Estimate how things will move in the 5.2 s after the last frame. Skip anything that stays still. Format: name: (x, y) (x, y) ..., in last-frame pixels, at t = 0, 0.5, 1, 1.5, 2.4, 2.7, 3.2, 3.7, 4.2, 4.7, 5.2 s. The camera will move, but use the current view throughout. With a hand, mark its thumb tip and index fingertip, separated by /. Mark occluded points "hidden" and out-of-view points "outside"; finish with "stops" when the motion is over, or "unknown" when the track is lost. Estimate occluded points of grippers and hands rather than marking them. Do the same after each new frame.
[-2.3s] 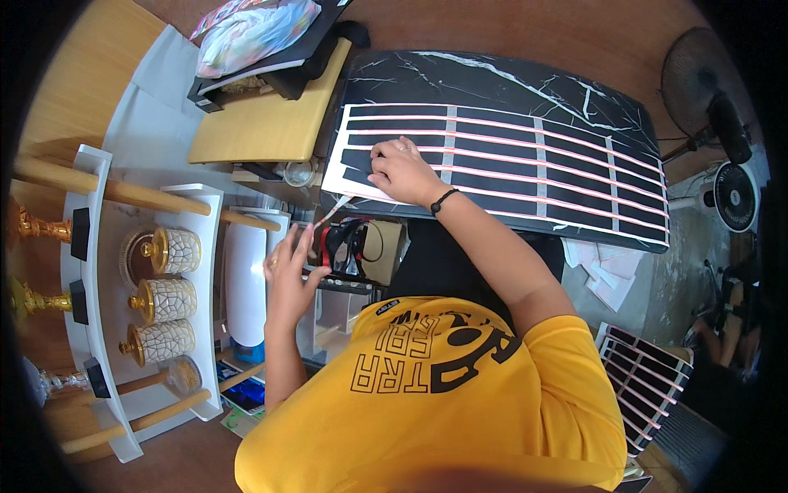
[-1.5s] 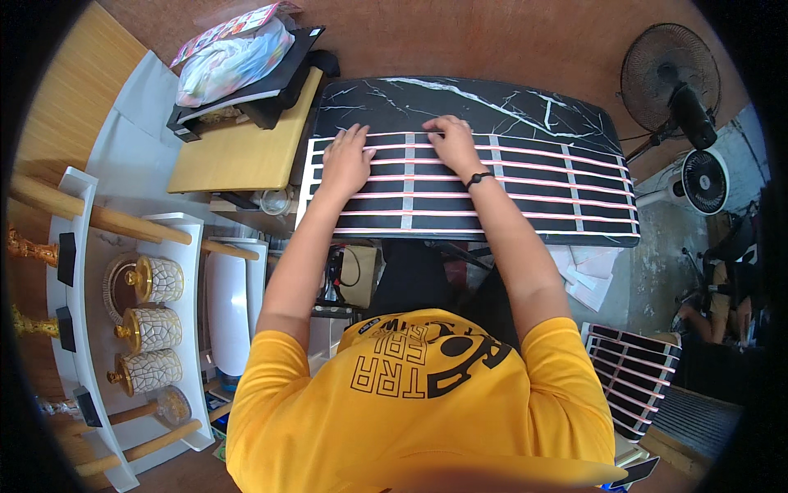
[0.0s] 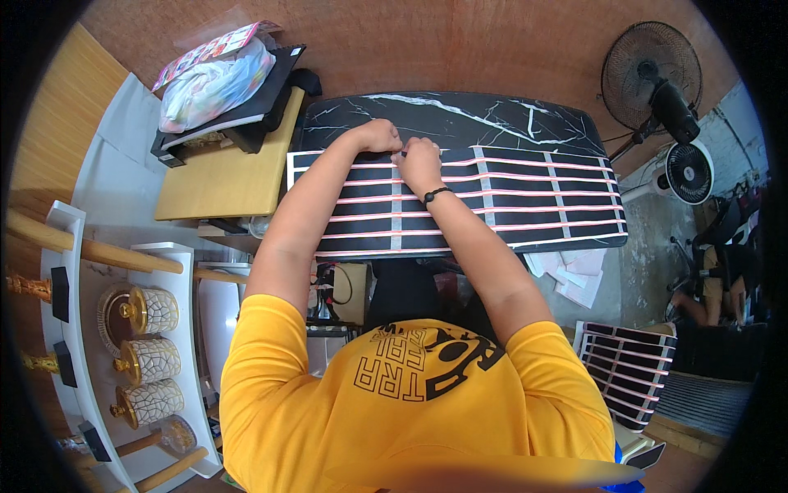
grey tape strip with red marks: (396, 206) (396, 206) (396, 206) (396, 206) (396, 206) (396, 206) (396, 206) (396, 206) (396, 206) (407, 206) (415, 204)
left hand: (398, 148)/(394, 149) (404, 139)/(401, 136) (414, 195)/(405, 171) (412, 198)/(404, 173) (410, 196)/(403, 169) (411, 196)/(403, 169) (412, 196)/(402, 172) (395, 157)/(389, 150) (395, 157)/(392, 152) (386, 169)/(384, 165) (373, 207)/(369, 203)
right hand: (395, 157)/(407, 152) (404, 161)/(408, 158) (405, 161)/(406, 155) (405, 161)/(406, 149) (407, 148)/(409, 142) (408, 145)/(410, 140) (404, 138)/(409, 136) (418, 155)/(416, 150) (406, 171)/(409, 164) (403, 167)/(406, 165) (403, 160)/(405, 158)

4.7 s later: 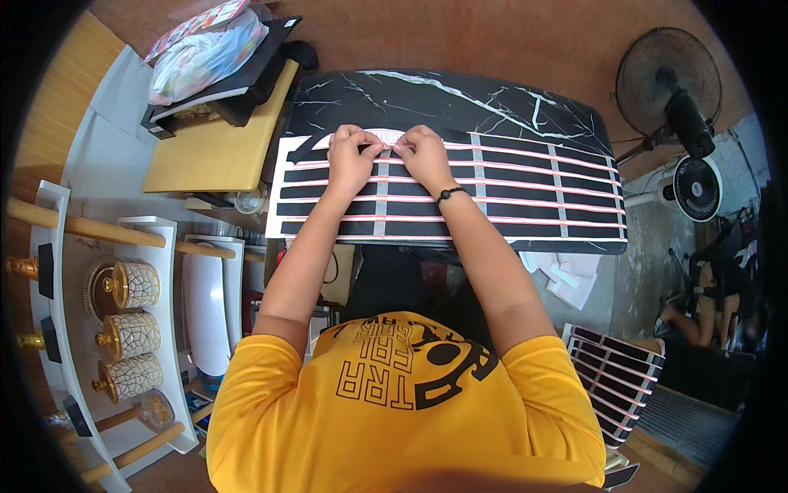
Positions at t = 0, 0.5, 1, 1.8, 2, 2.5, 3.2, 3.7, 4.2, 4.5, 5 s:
grey tape strip with red marks: (382, 194) (384, 187) (376, 199) (362, 226) (357, 221) (352, 233) (338, 239) (340, 268) (363, 236) stops
left hand: (376, 148)/(374, 144) (358, 188)/(355, 184) (357, 209)/(355, 209) (332, 234)/(328, 237) (319, 228)/(317, 228) (326, 257)/(321, 263) (294, 258)/(289, 263) (311, 315)/(314, 314) (297, 304)/(301, 301) (269, 226)/(250, 218) (455, 122)/(457, 118)
right hand: (395, 148)/(399, 146) (395, 141)/(397, 139) (396, 152)/(399, 150) (395, 173)/(400, 174) (395, 175)/(397, 176) (380, 184)/(386, 182) (374, 205)/(374, 187) (376, 200)/(377, 187) (373, 203)/(374, 195) (424, 156)/(425, 149) (466, 136)/(471, 128)

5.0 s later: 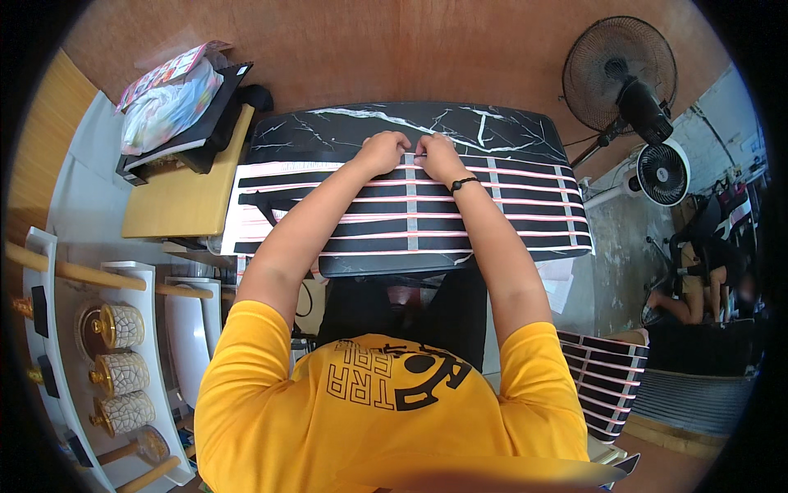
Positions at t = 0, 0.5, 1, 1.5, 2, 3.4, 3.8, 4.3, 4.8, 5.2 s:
left hand: (402, 150)/(405, 146) (410, 159)/(403, 156) (413, 155)/(401, 151) (414, 145)/(408, 141) (426, 201)/(422, 181) (426, 203)/(423, 185) (426, 198)/(423, 180) (416, 160)/(410, 155) (413, 184)/(411, 178) (403, 213)/(402, 209)
right hand: (415, 162)/(420, 153) (415, 165)/(420, 157) (409, 160)/(419, 159) (422, 158)/(424, 156) (422, 163)/(421, 159) (422, 141)/(420, 144) (423, 134)/(423, 134) (431, 161)/(428, 150) (422, 173)/(423, 168) (422, 168)/(421, 162)

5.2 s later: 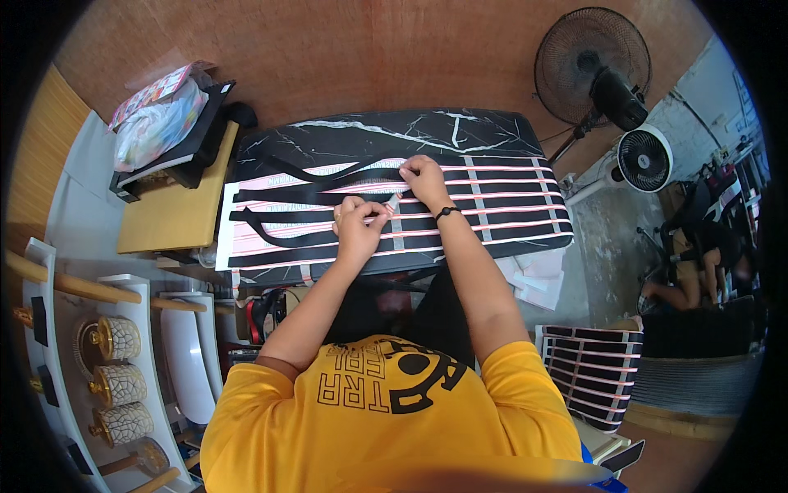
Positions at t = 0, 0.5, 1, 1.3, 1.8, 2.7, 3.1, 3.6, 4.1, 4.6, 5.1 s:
white backing sheet with black strips: (396, 207) (395, 207) (392, 206) (391, 203) (386, 208) (382, 202) (380, 201) (381, 202) (378, 203) (384, 206) (395, 214)
grey tape strip with red marks: (393, 210) (385, 218) (381, 228) (376, 237) (368, 234) (350, 261) (356, 273) (359, 289) (354, 279) stops
left hand: (384, 217)/(382, 213) (377, 234)/(374, 231) (369, 246)/(365, 243) (367, 261)/(363, 258) (343, 256)/(342, 256) (328, 299)/(325, 300) (328, 306)/(329, 310) (327, 333)/(339, 335) (291, 336)/(297, 331) (213, 258)/(200, 263) (237, 223)/(216, 218)
right hand: (401, 173)/(400, 167) (403, 183)/(405, 180) (405, 199)/(410, 198) (403, 193)/(409, 192) (404, 205)/(407, 204) (385, 205)/(384, 202) (386, 226)/(389, 224) (386, 222)/(390, 221) (387, 224)/(389, 221) (385, 233)/(387, 226) (436, 189)/(437, 179)

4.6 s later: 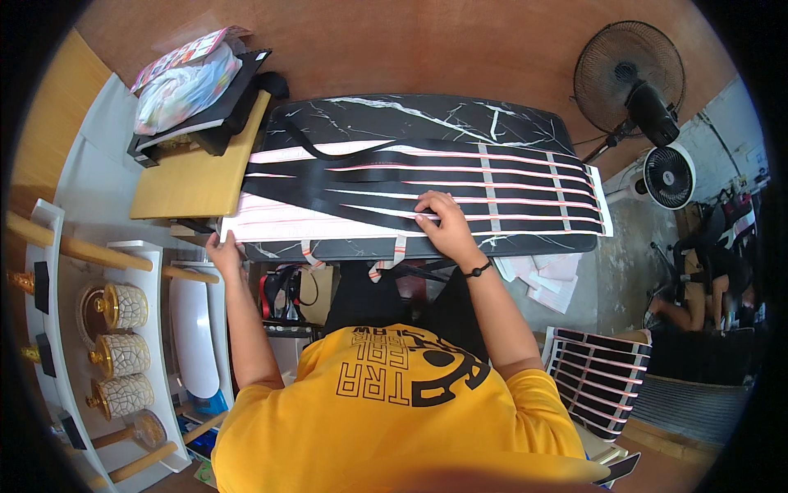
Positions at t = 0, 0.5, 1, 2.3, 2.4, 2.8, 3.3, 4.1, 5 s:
white backing sheet with black strips: (416, 191) (430, 200) (432, 202) (439, 210) (439, 209) (442, 206) (448, 205) (448, 203) (455, 204)
grey tape strip with red marks: (489, 187) (489, 187) (489, 187) (489, 187) (489, 187) (489, 187) (489, 187) (489, 187) (487, 212)
left hand: (231, 230)/(217, 234) (263, 195)/(241, 187) (463, 154)/(464, 149) (471, 156)/(466, 155) (471, 156)/(466, 155) (471, 154)/(466, 152) (463, 160)/(462, 155) (466, 131)/(474, 120) (456, 194)/(457, 194)
right hand: (417, 218)/(420, 211) (471, 179)/(473, 169) (475, 167)/(481, 154) (467, 161)/(481, 158) (467, 162)/(478, 159) (476, 167)/(482, 163) (469, 176)/(484, 160) (467, 177)/(485, 164) (480, 169)/(481, 165)

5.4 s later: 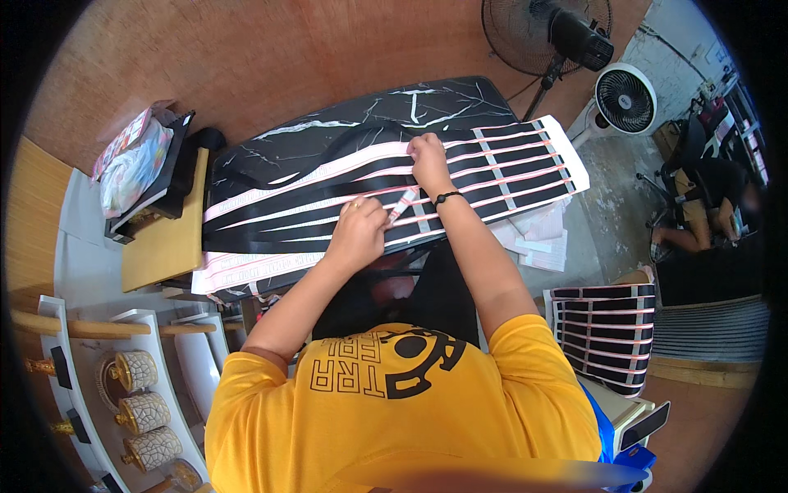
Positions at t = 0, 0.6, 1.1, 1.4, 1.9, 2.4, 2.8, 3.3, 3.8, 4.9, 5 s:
grey tape strip with red marks: (404, 205) (402, 249) (397, 222) (403, 233) (388, 241) (393, 265) (398, 281) (373, 266) stops
left hand: (386, 226)/(384, 224) (376, 285)/(372, 284) (374, 250)/(370, 250) (379, 270)/(373, 271) (360, 272)/(353, 274) (363, 310)/(357, 309) (372, 336)/(363, 334) (299, 312)/(312, 318) (371, 207)/(371, 193) (447, 140)/(439, 141) (447, 142)/(440, 142)
right hand: (416, 154)/(411, 151) (416, 153)/(410, 149) (431, 197)/(433, 193) (429, 196)/(435, 196) (431, 204)/(434, 198) (432, 214)/(434, 205) (431, 211)/(433, 204) (426, 218)/(428, 205) (426, 193)/(428, 188) (450, 153)/(457, 142) (450, 153)/(458, 143)

